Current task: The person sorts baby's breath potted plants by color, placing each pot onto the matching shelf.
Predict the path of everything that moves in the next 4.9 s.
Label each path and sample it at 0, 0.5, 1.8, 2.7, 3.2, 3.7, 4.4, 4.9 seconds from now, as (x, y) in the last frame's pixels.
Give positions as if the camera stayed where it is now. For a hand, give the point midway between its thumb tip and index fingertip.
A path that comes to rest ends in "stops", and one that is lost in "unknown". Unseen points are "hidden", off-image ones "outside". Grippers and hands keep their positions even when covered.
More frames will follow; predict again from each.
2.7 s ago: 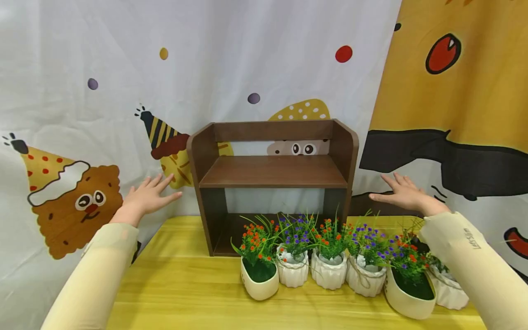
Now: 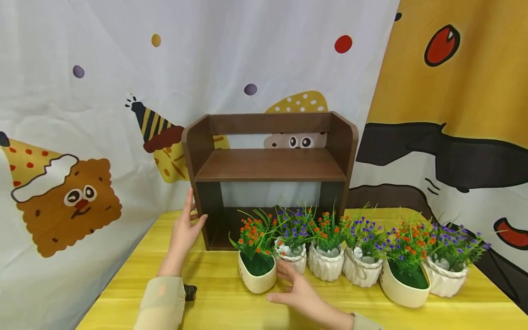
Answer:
oval cream 'Life' pot with orange flowers: (257, 263) (249, 260) (242, 258) (241, 259) (248, 252) (246, 250) (252, 235) (257, 218)
right hand: (274, 279) (257, 268) (248, 262) (251, 262) (258, 254) (254, 253) (263, 241) (272, 216)

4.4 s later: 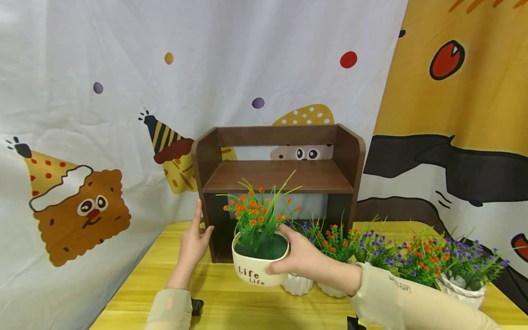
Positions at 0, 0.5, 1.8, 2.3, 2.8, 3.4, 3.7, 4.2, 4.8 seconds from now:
oval cream 'Life' pot with orange flowers: (260, 247) (264, 230) (263, 162) (250, 149) (245, 147) (242, 153) (243, 153) (239, 158) (239, 161)
right hand: (270, 254) (279, 228) (274, 160) (262, 147) (255, 145) (251, 151) (252, 152) (248, 155) (248, 159)

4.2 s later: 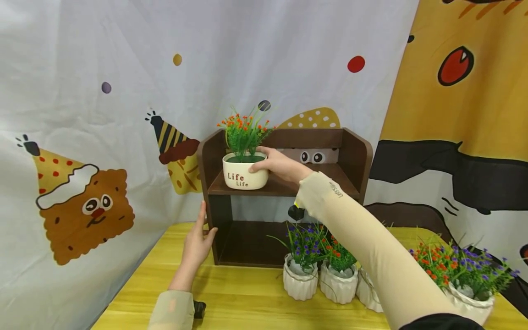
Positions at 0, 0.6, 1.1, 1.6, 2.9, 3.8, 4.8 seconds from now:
oval cream 'Life' pot with orange flowers: (245, 160) (245, 163) (244, 160) (236, 159) (232, 160) stops
right hand: (254, 158) (253, 161) (255, 159) (249, 160) (255, 150) (266, 245) (304, 309)

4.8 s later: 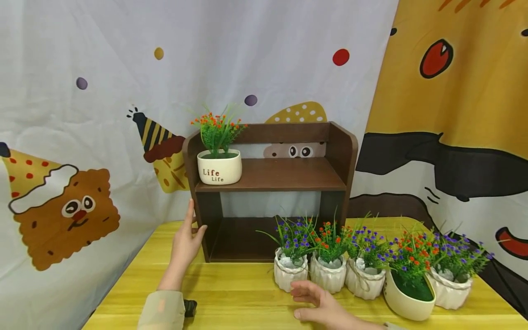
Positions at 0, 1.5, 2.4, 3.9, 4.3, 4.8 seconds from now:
round white ribbed pot with purple flowers: (291, 261) (287, 261) (286, 262) (266, 264) (260, 262) (252, 260)
right hand: (294, 301) (294, 263) (288, 262) (263, 265) (257, 263) (250, 260)

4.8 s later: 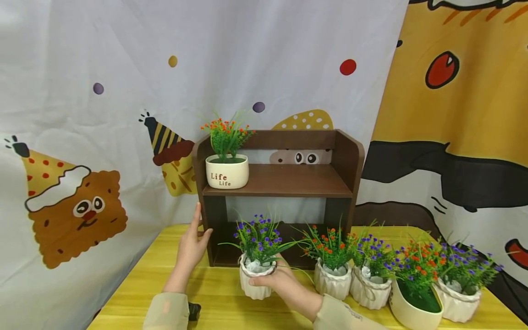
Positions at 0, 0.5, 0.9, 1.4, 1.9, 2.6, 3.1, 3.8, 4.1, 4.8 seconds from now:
round white ribbed pot with purple flowers: (257, 265) (253, 261) (250, 258) (247, 253) (245, 248) (238, 240) (237, 237) (235, 234) stops
right hand: (255, 265) (252, 264) (248, 258) (245, 252) (242, 248) (235, 238) (234, 234) (232, 232) stops

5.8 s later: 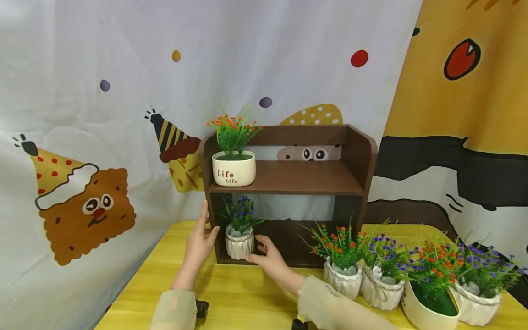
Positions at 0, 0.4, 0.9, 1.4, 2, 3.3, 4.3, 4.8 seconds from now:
round white ribbed pot with orange flowers: (342, 269) (342, 269) (342, 269) (342, 269) (342, 269) (332, 268) (328, 267) (322, 264)
right hand: (252, 245) (272, 270) (316, 286) (356, 292) (356, 290) (339, 270) (329, 265) (323, 262)

